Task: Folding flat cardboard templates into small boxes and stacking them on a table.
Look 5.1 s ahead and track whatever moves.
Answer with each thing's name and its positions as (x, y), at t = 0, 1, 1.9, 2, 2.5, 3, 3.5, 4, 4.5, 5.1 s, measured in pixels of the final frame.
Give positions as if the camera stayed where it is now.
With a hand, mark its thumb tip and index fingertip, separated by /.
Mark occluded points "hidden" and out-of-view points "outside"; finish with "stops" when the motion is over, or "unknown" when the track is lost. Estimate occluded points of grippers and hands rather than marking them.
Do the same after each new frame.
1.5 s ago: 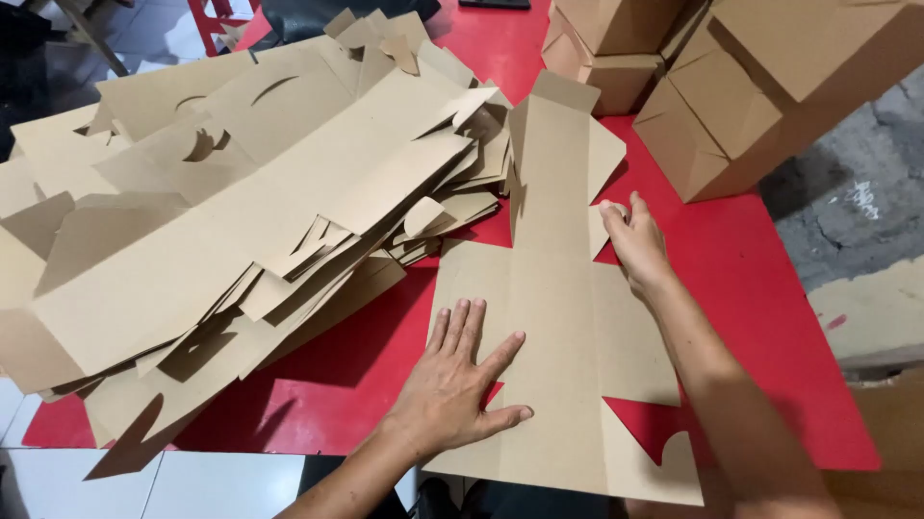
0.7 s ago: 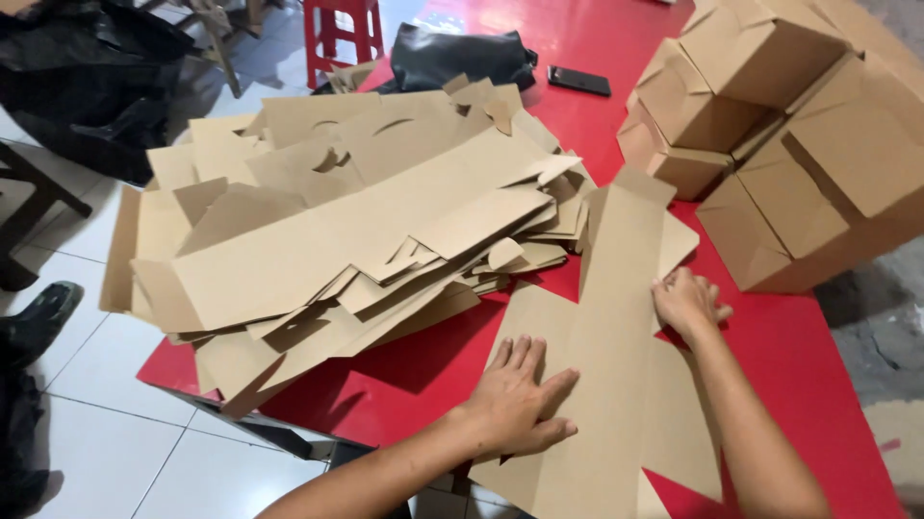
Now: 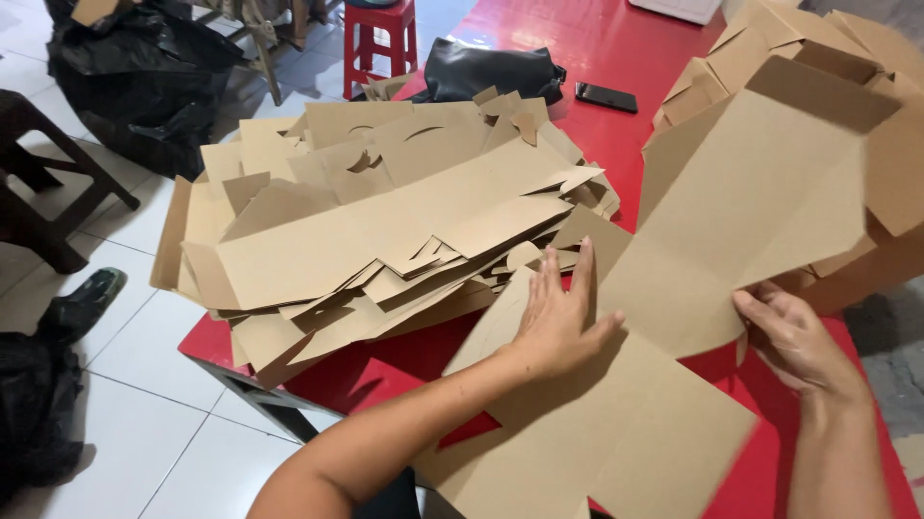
brown cardboard box template: (644, 343) (628, 373) (616, 385) (610, 390) (615, 392) (603, 387) (588, 371) (598, 362) (580, 366) (593, 358)
left hand: (620, 314)/(586, 241) (601, 295)/(565, 215) (610, 289)/(592, 306) (617, 298)/(585, 338) (621, 305)/(636, 333) (608, 300)/(629, 301) (607, 275)/(592, 269) (547, 233)/(561, 245) (540, 247)/(542, 248) (536, 246)/(504, 203)
right hand: (740, 297)/(721, 288) (706, 321)/(714, 370) (673, 347)/(736, 304) (666, 354)/(730, 318) (654, 337)/(619, 320) (639, 339)/(617, 344) (615, 309)/(609, 288) (684, 265)/(662, 282) (687, 276)/(659, 285) (697, 232)/(688, 235)

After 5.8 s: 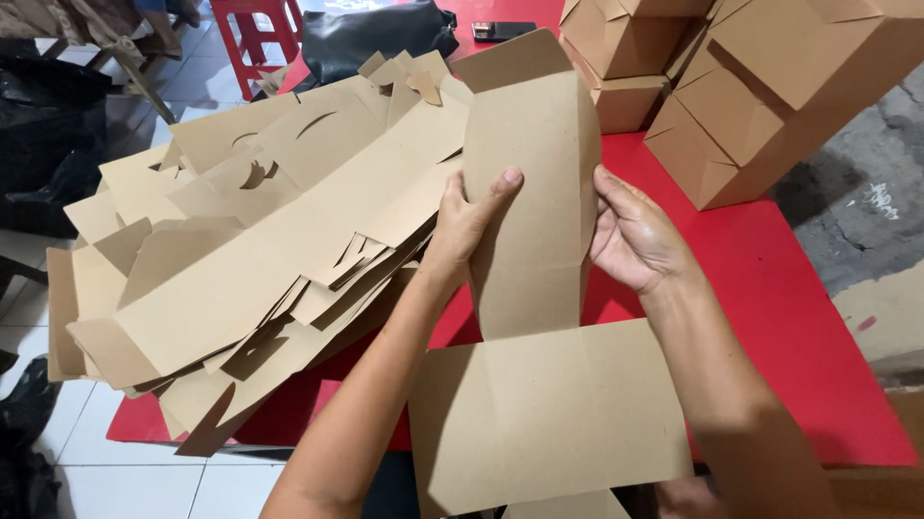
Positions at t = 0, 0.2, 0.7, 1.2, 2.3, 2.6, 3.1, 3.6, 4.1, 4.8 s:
brown cardboard box template: (530, 320) (527, 319) (520, 314) (524, 319) (564, 312) (566, 303) (574, 311) (576, 292) (591, 294) (586, 276)
left hand: (530, 162)/(480, 158) (536, 170)/(530, 173) (527, 159)/(498, 176) (517, 167)/(517, 171) (538, 249)/(534, 183) (546, 331)/(549, 281) (553, 309)/(548, 266) (552, 276)/(541, 232) (545, 498)/(573, 402) (560, 505)/(585, 378)
right hand: (599, 172)/(582, 171) (592, 177)/(593, 167) (586, 156)/(560, 139) (574, 150)/(586, 127) (622, 117)/(617, 70) (583, 204)/(597, 148) (565, 245)/(566, 215) outside/(549, 423) (603, 510)/(580, 450) (602, 509)/(586, 410)

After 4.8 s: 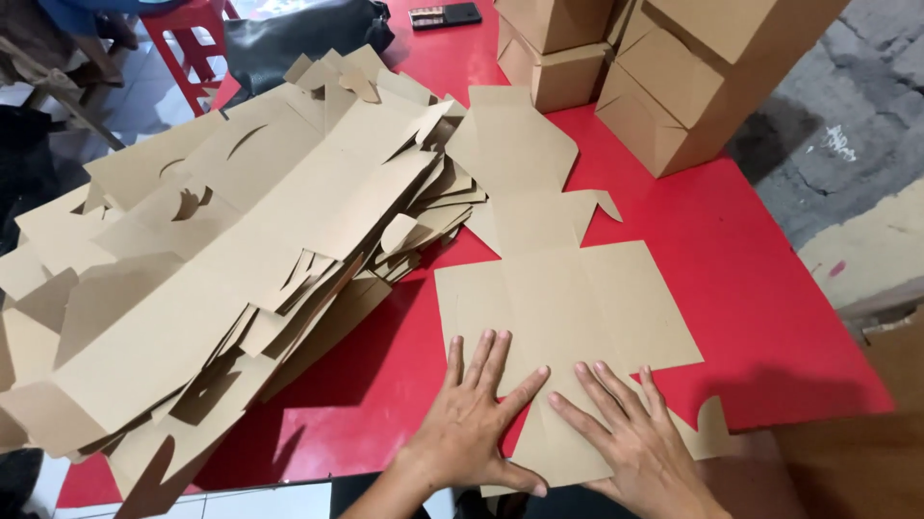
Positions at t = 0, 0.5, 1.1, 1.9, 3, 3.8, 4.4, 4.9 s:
brown cardboard box template: (543, 259) (539, 257) (530, 264) (541, 258) (537, 261) (538, 283) (531, 290) (537, 283)
left hand: (543, 494)/(549, 366) (547, 491)/(543, 366) (538, 487)/(540, 369) (536, 464)/(547, 368) (533, 482)/(542, 369) (501, 490)/(523, 429) (488, 418)/(504, 403) (473, 460)/(498, 437)
right hand: (588, 490)/(554, 397) (590, 483)/(554, 397) (566, 471)/(557, 394) (582, 426)/(571, 382) (568, 488)/(557, 393) (599, 483)/(567, 418) (578, 422)/(564, 402) (611, 483)/(587, 407)

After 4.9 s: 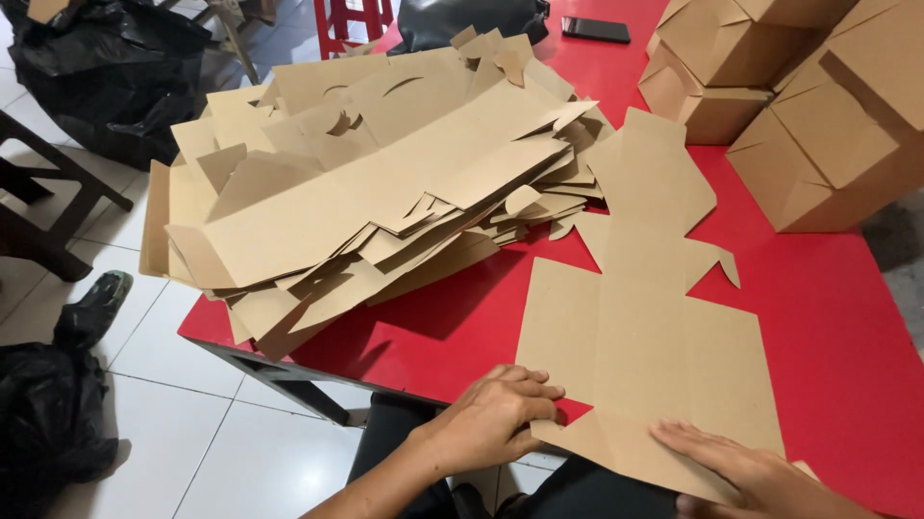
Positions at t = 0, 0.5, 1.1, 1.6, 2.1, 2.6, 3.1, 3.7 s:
left hand: (535, 432)/(563, 421) (563, 451)/(584, 414) (680, 436)/(726, 405) (641, 385)/(641, 332) (632, 401)/(639, 337) (643, 419)/(634, 339) (646, 432)/(638, 329) (647, 429)/(639, 321)
right hand: (665, 503)/(652, 427) (682, 481)/(655, 414) (681, 381)/(661, 383) (640, 378)/(646, 332) (637, 390)/(644, 339) (673, 410)/(683, 357) (631, 380)/(644, 334) (675, 388)/(698, 341)

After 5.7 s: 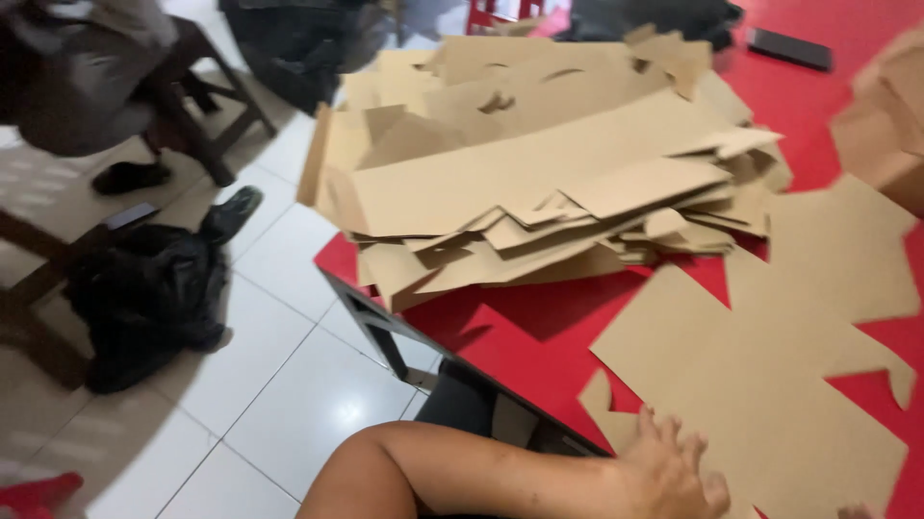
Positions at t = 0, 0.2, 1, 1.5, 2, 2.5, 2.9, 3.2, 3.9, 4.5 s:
brown cardboard box template: (772, 346) (766, 349) (757, 364) (771, 358) (770, 356) (764, 350) (770, 353) (772, 357) (793, 345) (775, 349)
left hand: (714, 485)/(708, 445) (689, 486)/(695, 481) outside/(695, 499) outside/(708, 500) outside/(706, 496) outside/(703, 507) (567, 318)/(564, 321) (676, 356)/(682, 358) (768, 443)/(793, 377) (767, 468)/(766, 381)

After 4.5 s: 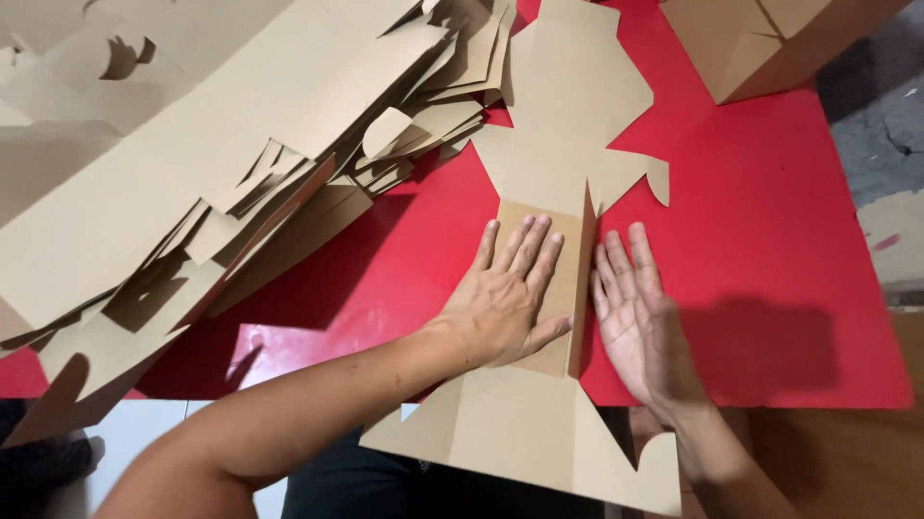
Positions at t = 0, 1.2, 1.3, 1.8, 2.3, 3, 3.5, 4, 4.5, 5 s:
brown cardboard box template: (546, 205) (521, 231) (522, 236) (531, 226) (525, 225) (528, 221) (513, 234) (516, 224) (505, 232) (510, 218)
left hand: (576, 322)/(555, 237) (383, 343)/(414, 335) (372, 351)/(412, 344) (390, 422)/(417, 350) (397, 451)/(411, 381) (395, 434)/(412, 378) (396, 445)/(401, 388) (396, 98)/outside (495, 405)/(497, 367) (546, 362)/(508, 394)
right hand: (658, 282)/(640, 226) (638, 493)/(648, 364) (685, 413)/(644, 378) (670, 412)/(656, 354) (621, 421)/(645, 343) (631, 355)/(646, 292) (626, 376)/(634, 302) (587, 371)/(597, 291) unknown

